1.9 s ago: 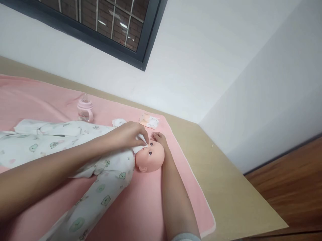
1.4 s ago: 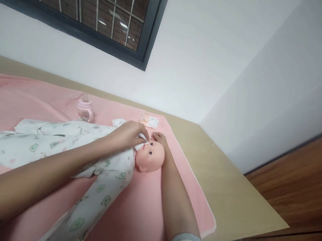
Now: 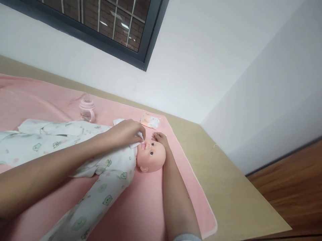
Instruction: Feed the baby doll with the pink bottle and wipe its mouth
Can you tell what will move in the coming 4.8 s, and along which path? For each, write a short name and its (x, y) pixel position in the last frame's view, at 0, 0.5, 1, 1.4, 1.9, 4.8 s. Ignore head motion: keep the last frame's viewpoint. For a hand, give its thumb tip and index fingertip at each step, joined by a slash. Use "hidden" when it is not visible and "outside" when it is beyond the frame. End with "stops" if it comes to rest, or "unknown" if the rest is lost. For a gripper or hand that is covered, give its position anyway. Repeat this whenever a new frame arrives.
white folded wipe: (140, 138) (141, 138) (141, 142) (141, 142) (141, 139) (147, 134)
left hand: (140, 139)/(142, 141) (143, 137)/(146, 139) (147, 142)/(147, 143) (145, 142)/(146, 143) (145, 136)/(146, 138) unknown

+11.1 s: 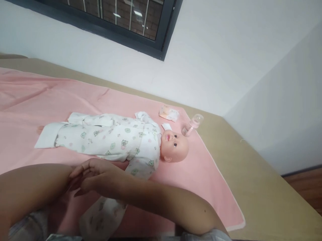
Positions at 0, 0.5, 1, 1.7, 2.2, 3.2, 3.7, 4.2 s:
pink baby bottle: (191, 127) (191, 127) (189, 129) (189, 114) (157, 103) (126, 104) (120, 104) (119, 105)
clear bottle cap: (198, 120) (197, 119) (197, 119) (202, 108) (171, 97) (195, 119) (191, 125) (188, 130)
right hand: (68, 200)/(67, 183) (193, 111)/(191, 103) (191, 123)/(203, 114) (192, 110)/(207, 107) (155, 105)/(168, 94) (189, 120)/(199, 115) unknown

